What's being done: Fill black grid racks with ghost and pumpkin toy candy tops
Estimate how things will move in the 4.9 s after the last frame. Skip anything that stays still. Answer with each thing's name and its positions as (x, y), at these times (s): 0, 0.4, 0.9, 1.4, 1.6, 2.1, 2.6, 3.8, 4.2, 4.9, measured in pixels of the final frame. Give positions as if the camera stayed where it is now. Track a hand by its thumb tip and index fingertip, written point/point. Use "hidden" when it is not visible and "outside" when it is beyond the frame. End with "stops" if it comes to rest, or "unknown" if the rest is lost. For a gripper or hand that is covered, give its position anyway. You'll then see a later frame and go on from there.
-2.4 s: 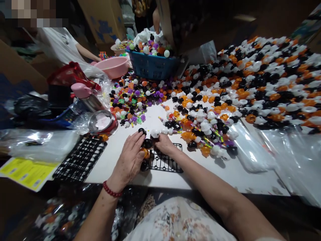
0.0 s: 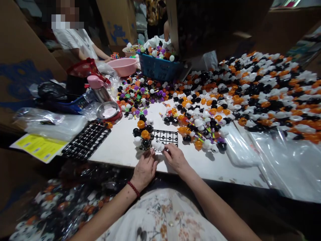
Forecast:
white ghost candy toy: (158, 146) (163, 141) (156, 144) (153, 144) stops
left hand: (156, 162)/(157, 153) (156, 162)/(157, 152) (156, 162)/(159, 152) (155, 161)/(157, 152) (154, 162)/(156, 154) (142, 149)/(147, 137) (148, 147)/(151, 131) (156, 152)/(164, 140) (151, 145)/(158, 138) (153, 144)/(157, 130)
right hand: (165, 151)/(162, 149) (160, 148)/(160, 147) (156, 149)/(154, 149) (189, 140)/(188, 138) (201, 138)/(199, 137) (168, 133)/(166, 132) (151, 133)/(149, 135) (172, 143)/(169, 137) (166, 140)/(163, 140) (153, 135)/(152, 139)

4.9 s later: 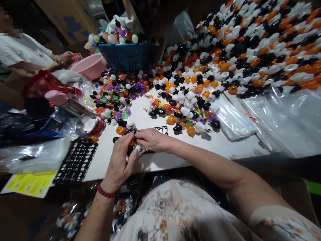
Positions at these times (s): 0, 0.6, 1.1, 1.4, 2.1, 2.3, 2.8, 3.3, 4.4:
white ghost candy toy: hidden hidden hidden (210, 122) (174, 139) (174, 137) (169, 141) (146, 133) hidden
left hand: (136, 151)/(135, 136) (138, 150)/(135, 134) (137, 149)/(142, 139) (137, 149)/(141, 140) (137, 150)/(142, 141) (138, 149)/(143, 141) (137, 150)/(142, 140) (136, 151)/(141, 139) (139, 149)/(139, 134)
right hand: (136, 140)/(136, 145) (136, 142)/(136, 146) (186, 131)/(185, 120) (206, 125)/(207, 115) (177, 133)/(176, 126) (169, 149)/(171, 144) (176, 149)/(176, 144) (144, 142)/(144, 140) (185, 120)/(187, 118)

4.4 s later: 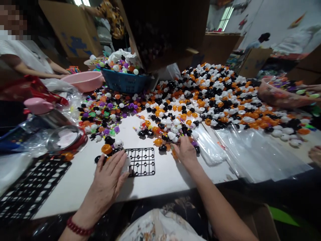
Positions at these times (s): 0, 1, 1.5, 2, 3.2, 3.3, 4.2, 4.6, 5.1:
white ghost candy toy: hidden (139, 167) (141, 169) (146, 155) (122, 172) stops
orange pumpkin toy with red collar: hidden hidden hidden hidden hidden hidden (151, 128) (152, 129) (144, 131)
left hand: (125, 171)/(128, 155) (141, 173)/(138, 161) (140, 175)/(139, 162) (121, 169)/(123, 153) (112, 162)/(119, 148) (113, 162)/(120, 148) (123, 165)/(128, 149) (123, 162)/(124, 153) (123, 164)/(123, 152)
right hand: (171, 143)/(173, 142) (155, 164)/(150, 161) (156, 170)/(152, 165) (149, 163)/(150, 164) (132, 148)/(133, 148) (129, 148)/(129, 149) (126, 151)/(122, 155) (150, 136)/(152, 134) (149, 136)/(150, 144)

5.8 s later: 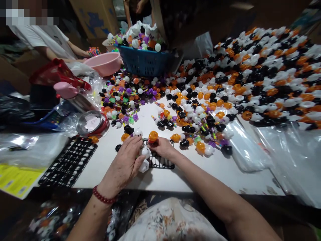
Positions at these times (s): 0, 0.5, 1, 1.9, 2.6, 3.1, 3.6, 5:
orange pumpkin toy with red collar: (153, 139) (150, 142) (149, 142) stops
black candy toy: hidden hidden hidden hidden (182, 150) (175, 149) (170, 135) (166, 121)
left hand: (142, 155)/(145, 143) (143, 155)/(146, 142) (149, 157)/(153, 141) (166, 190)/(175, 168) (182, 166)/(180, 171) (183, 172)/(181, 168) (132, 140)/(134, 134) (146, 142)/(149, 134)
right hand: (149, 147)/(149, 145) (151, 147)/(149, 148) (149, 148)/(147, 150) (167, 127)/(166, 123) (181, 158)/(178, 153) (173, 161)/(174, 165) (168, 148)/(171, 153) (164, 127)/(164, 122)

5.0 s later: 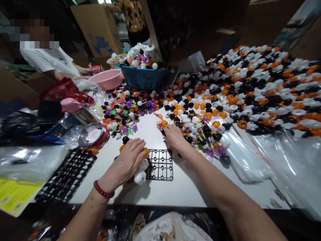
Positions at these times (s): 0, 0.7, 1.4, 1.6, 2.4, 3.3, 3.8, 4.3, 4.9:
black candy toy: (164, 132) (151, 138) (149, 139) (148, 142) (149, 145) (145, 144) stops
orange pumpkin candy toy: hidden hidden hidden hidden (167, 124) (162, 127) (151, 178) (150, 184) (147, 188)
left hand: (144, 153)/(148, 145) (143, 156)/(150, 146) (144, 156)/(149, 144) (143, 155)/(148, 142) (146, 150)/(149, 144) (162, 202)/(167, 190) (153, 192)/(156, 181) (152, 193)/(156, 181) (150, 193)/(154, 182)
right hand: (163, 137)/(163, 133) (164, 138)/(160, 136) (150, 150)/(147, 144) (151, 151)/(146, 145) (149, 150)/(147, 149) (168, 137)/(168, 133) (154, 177)/(153, 176) (154, 178)/(152, 178) (157, 137)/(157, 135)

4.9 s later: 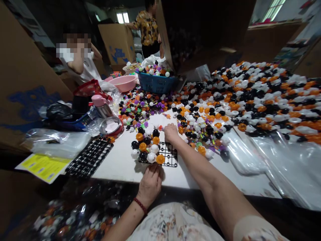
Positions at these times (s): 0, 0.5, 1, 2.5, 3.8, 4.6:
small red and white candy toy: (160, 128) (163, 154) (157, 154) (163, 155) (163, 155) hidden
orange pumpkin toy with green collar: (180, 142) (180, 142) (180, 142) (182, 139) (172, 146) (160, 152)
left hand: (158, 175)/(162, 166) (156, 177)/(160, 167) (154, 171)/(159, 156) (162, 160)/(165, 154) (161, 161)/(166, 151) (158, 155)/(165, 149)
right hand: (165, 131)/(165, 130) (169, 150)/(169, 151) (159, 151)/(157, 154) (187, 146)/(186, 148) (166, 152)/(167, 152) (162, 158)/(161, 153)

